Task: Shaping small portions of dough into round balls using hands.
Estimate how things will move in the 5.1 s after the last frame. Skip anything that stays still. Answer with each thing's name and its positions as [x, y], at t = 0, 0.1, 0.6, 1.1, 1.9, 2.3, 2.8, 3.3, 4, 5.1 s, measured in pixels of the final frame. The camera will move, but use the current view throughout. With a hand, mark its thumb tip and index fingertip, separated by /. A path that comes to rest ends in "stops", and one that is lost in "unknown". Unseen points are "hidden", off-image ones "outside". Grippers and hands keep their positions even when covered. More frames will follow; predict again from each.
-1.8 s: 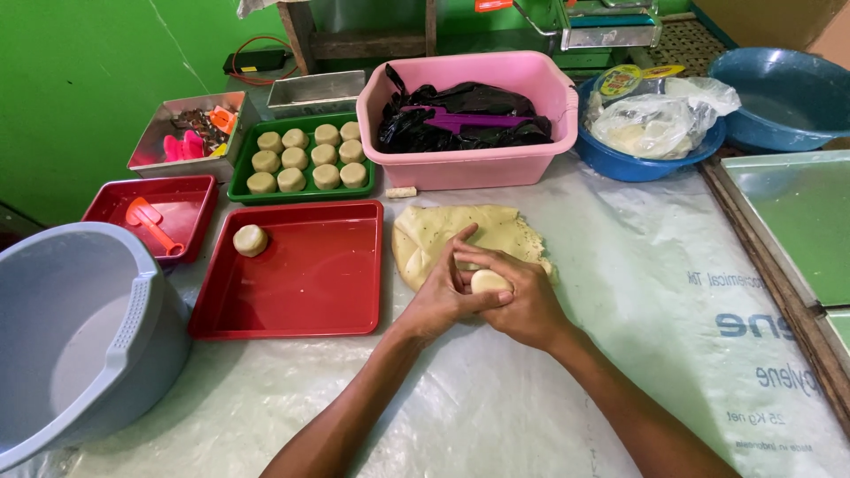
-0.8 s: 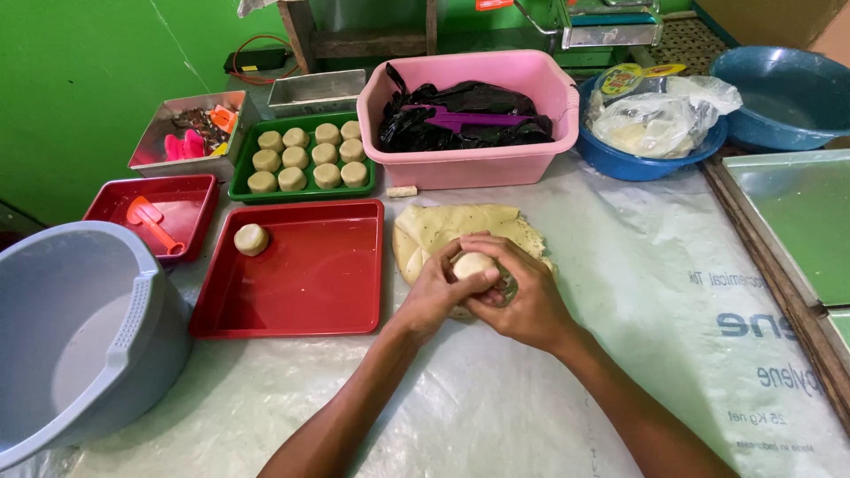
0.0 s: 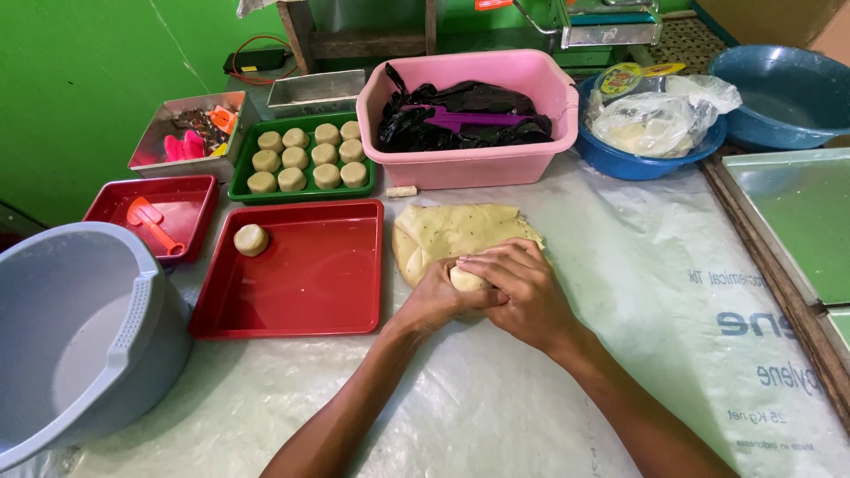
round dough ball: [469, 278] [469, 277] [465, 277] [469, 276] [470, 278] [480, 274] [497, 278] [492, 286] [470, 276] [466, 279]
left hand: [498, 299]/[499, 280] [498, 296]/[500, 279] [491, 293]/[497, 285] [498, 293]/[492, 277] [471, 258]/[478, 244] [482, 262]/[474, 239] [503, 288]/[486, 242] [495, 274]/[486, 243] [501, 286]/[487, 234] [490, 296]/[486, 245]
right hand: [490, 288]/[462, 263] [489, 287]/[461, 263] [473, 298]/[454, 261] [482, 292]/[459, 257] [460, 301]/[467, 238] [473, 287]/[479, 251] [478, 283]/[487, 266] [468, 293]/[474, 272] [465, 301]/[462, 253] [473, 302]/[455, 267]

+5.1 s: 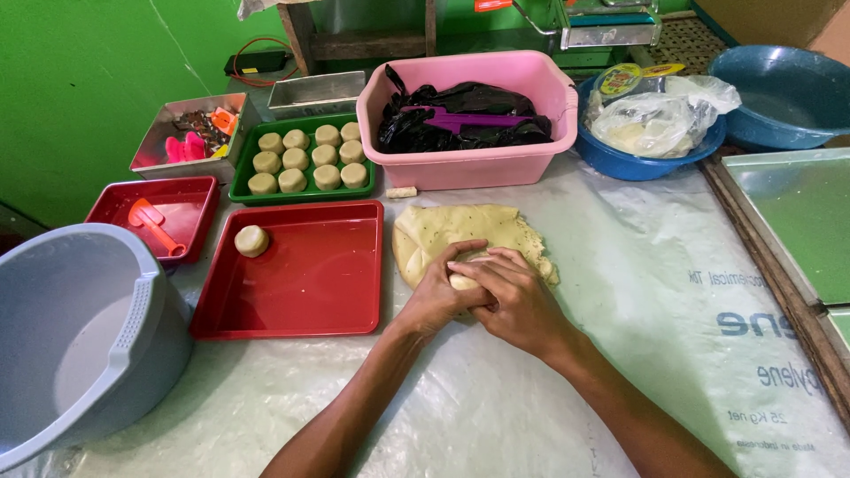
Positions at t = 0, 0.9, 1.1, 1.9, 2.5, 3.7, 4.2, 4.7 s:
left hand: [488, 296]/[484, 245] [488, 292]/[481, 240] [488, 293]/[480, 242] [488, 295]/[480, 240] [490, 294]/[479, 239] [492, 296]/[478, 240] [489, 297]/[477, 236] [468, 264]/[458, 225]
right hand: [471, 302]/[454, 267] [479, 295]/[461, 261] [474, 302]/[457, 262] [472, 303]/[453, 267] [475, 299]/[457, 265] [478, 304]/[461, 266] [476, 299]/[459, 259] [456, 301]/[464, 240]

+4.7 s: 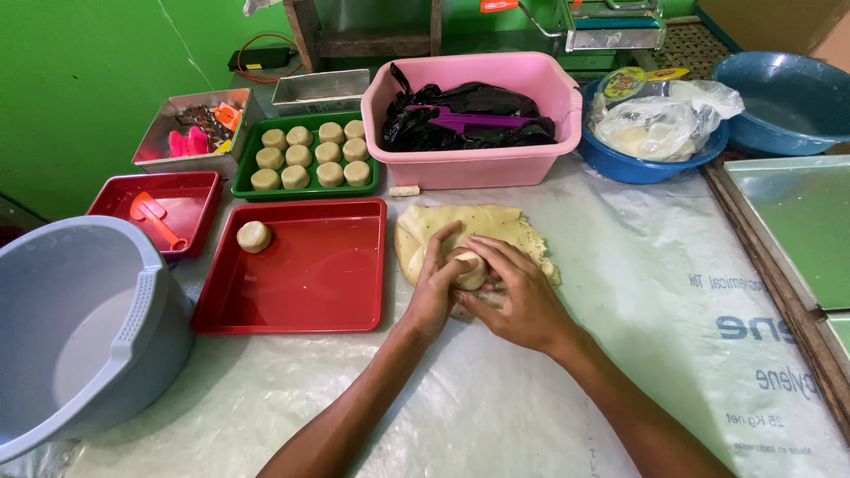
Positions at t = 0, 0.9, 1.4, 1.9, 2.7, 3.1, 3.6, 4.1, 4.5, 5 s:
round dough ball: [469, 271] [492, 280] [494, 283] [497, 284] [491, 278] [512, 256] [580, 177] [440, 164] [429, 161] [417, 176]
left hand: [472, 263]/[461, 224] [506, 291]/[484, 229] [509, 294]/[486, 231] [502, 280]/[484, 233] [502, 288]/[479, 232] [492, 263]/[467, 229] [631, 306]/[607, 252] [708, 329]/[684, 274] [709, 327]/[692, 286] [691, 331]/[674, 284]
right hand: [459, 300]/[468, 239] [472, 299]/[477, 269] [470, 298]/[477, 270] [471, 295]/[477, 270] [481, 295]/[478, 263] [498, 265]/[498, 238] [588, 206]/[595, 143] [428, 177]/[442, 146] [419, 176]/[442, 151] [406, 194]/[430, 156]

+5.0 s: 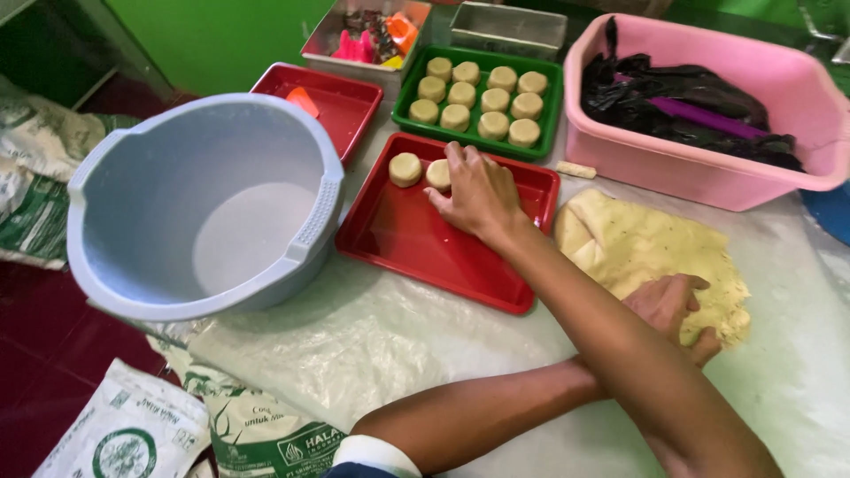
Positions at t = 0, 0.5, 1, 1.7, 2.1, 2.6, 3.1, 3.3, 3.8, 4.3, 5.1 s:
round dough ball: [441, 174] [323, 247] stops
rough lump of dough: hidden hidden hidden hidden hidden hidden [584, 269] [586, 273] [591, 281] [586, 298] [591, 302]
left hand: [711, 337]/[694, 291] [608, 349]/[614, 309] [563, 321]/[567, 283] [563, 337]/[563, 297] [562, 336]/[559, 296] [566, 335]/[556, 289] [570, 334]/[554, 265] [565, 332]/[554, 263] [565, 330]/[553, 264] [553, 335]/[548, 265] [554, 335]/[548, 268]
right hand: [428, 192]/[453, 155] [613, 245]/[618, 229] [589, 255]/[595, 253] [562, 259]/[582, 288] [554, 258]/[577, 284] [556, 260]/[574, 276] [568, 259]/[583, 277] [573, 263]/[587, 280] [577, 280]/[584, 278] [558, 332]/[579, 282] [573, 321]/[575, 292]

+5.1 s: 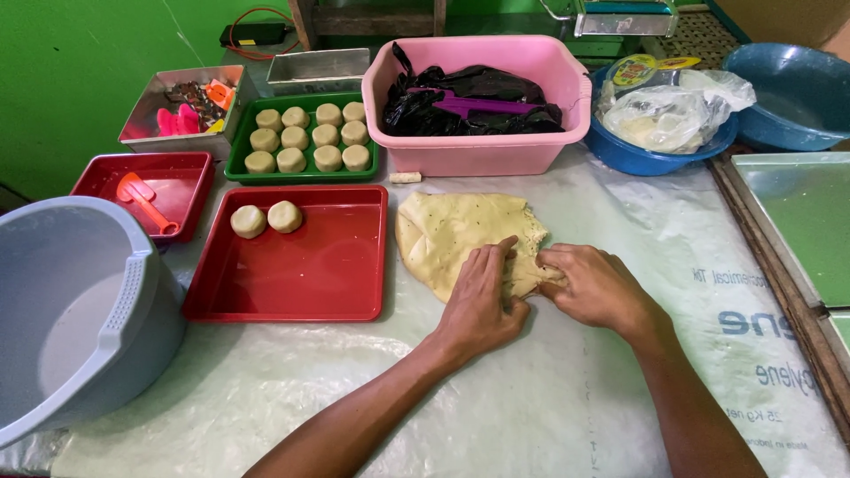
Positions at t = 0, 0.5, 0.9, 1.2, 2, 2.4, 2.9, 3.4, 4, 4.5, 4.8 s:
rough lump of dough: [555, 272] [556, 274] [560, 273] [568, 272] [488, 253] [476, 254] [468, 264] [473, 266] stops
left hand: [515, 303]/[510, 237] [516, 303]/[512, 239] [517, 305]/[511, 240] [517, 304]/[512, 238] [518, 265]/[484, 215] [496, 248]/[494, 231] [495, 249]/[489, 271] [501, 253]/[491, 269] stops
right hand: [537, 290]/[541, 263] [543, 289]/[541, 261] [548, 287]/[544, 261] [556, 285]/[556, 273] [507, 271]/[498, 235] [510, 262]/[507, 242] [523, 266]/[557, 291] [514, 274]/[544, 281] [517, 260]/[544, 283] [514, 256]/[530, 266] [519, 255]/[531, 266]

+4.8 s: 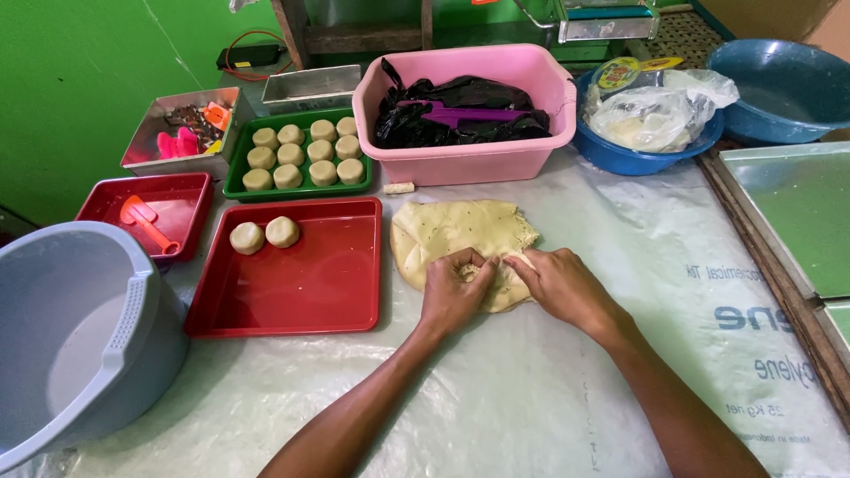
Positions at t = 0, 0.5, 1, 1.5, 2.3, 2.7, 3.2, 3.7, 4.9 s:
left hand: [494, 261]/[487, 272] [461, 236]/[473, 241] [482, 256]/[480, 240] [477, 250]/[487, 241] [457, 231]/[466, 277] [459, 232]/[475, 279] [435, 234]/[483, 235] [447, 244]/[495, 241] [473, 256]/[497, 258]
right hand: [511, 259]/[524, 269] [513, 250]/[530, 261] [477, 286]/[472, 253] [489, 272]/[492, 221] [497, 267]/[491, 235] [494, 266]/[486, 242] [483, 285]/[485, 236] [518, 251]/[513, 253] [469, 295]/[466, 248]

